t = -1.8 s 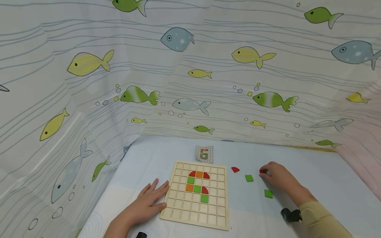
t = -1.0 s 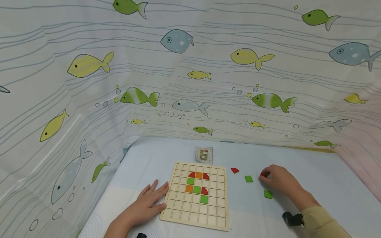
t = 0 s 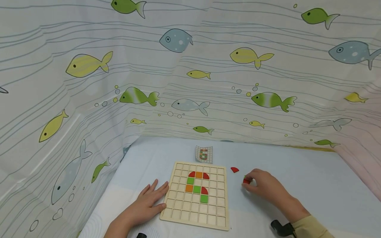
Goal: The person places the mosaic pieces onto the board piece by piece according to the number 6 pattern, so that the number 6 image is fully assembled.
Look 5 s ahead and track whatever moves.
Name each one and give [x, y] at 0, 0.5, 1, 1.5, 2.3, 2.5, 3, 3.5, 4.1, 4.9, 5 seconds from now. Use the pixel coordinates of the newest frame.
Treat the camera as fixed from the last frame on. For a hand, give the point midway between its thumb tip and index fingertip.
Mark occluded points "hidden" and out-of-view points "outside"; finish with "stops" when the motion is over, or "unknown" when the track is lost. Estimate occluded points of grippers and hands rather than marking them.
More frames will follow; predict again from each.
red quarter-circle mosaic piece: [246, 181] [235, 187] [225, 193] [220, 198] [207, 205] [205, 206] stops
right hand: [241, 186] [230, 192] [220, 197] [214, 202] [201, 210] [198, 212] [197, 213] [196, 212] [199, 209] [211, 202] [213, 201]

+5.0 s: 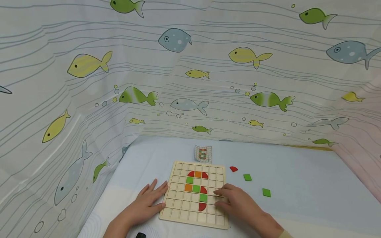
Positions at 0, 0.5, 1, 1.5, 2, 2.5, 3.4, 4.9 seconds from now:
green square mosaic piece: [266, 192] [266, 192] [266, 192] [266, 192] [267, 192] [266, 192] [259, 192] [215, 201]
right hand: [212, 200] [221, 197] [237, 192] [252, 191] [261, 191] [262, 195] [255, 194] [210, 204]

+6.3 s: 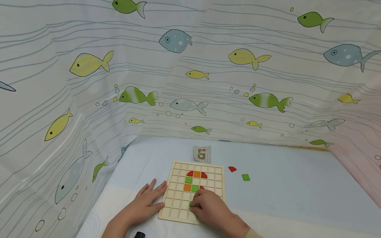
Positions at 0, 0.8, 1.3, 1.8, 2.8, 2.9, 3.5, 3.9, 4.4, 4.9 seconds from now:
red quarter-circle mosaic piece: [232, 169] [232, 169] [232, 169] [232, 169] [232, 170] [232, 170] [233, 172] [233, 172] [233, 173] [226, 175]
right hand: [186, 210] [193, 202] [208, 191] [222, 177] [228, 173] [228, 173] [228, 175] [228, 175] [229, 175] [222, 176]

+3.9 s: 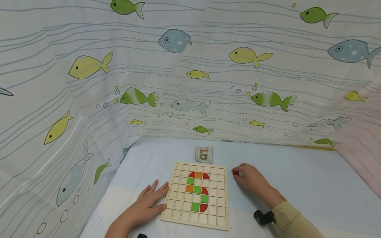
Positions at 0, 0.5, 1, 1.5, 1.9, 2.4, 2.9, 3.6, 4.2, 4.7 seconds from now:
red quarter-circle mosaic piece: [236, 173] [235, 174] [228, 176] [219, 181] [209, 188] [194, 198] [187, 205] stops
right hand: [231, 176] [231, 176] [224, 177] [214, 183] [204, 190] [189, 201] [181, 207] [182, 208] [189, 203] [207, 193]

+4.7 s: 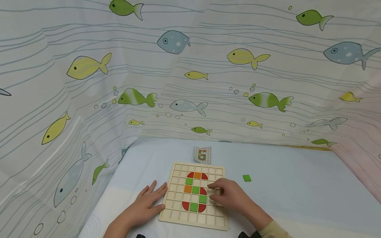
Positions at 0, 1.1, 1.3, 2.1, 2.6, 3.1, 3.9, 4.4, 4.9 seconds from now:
green square mosaic piece: [247, 178] [247, 178] [247, 178] [247, 180] [246, 180] [245, 181] [230, 183] [220, 186] [205, 191]
right hand: [205, 194] [235, 181] [239, 179] [243, 181] [243, 182] [241, 182] [226, 184] [216, 186] [199, 192]

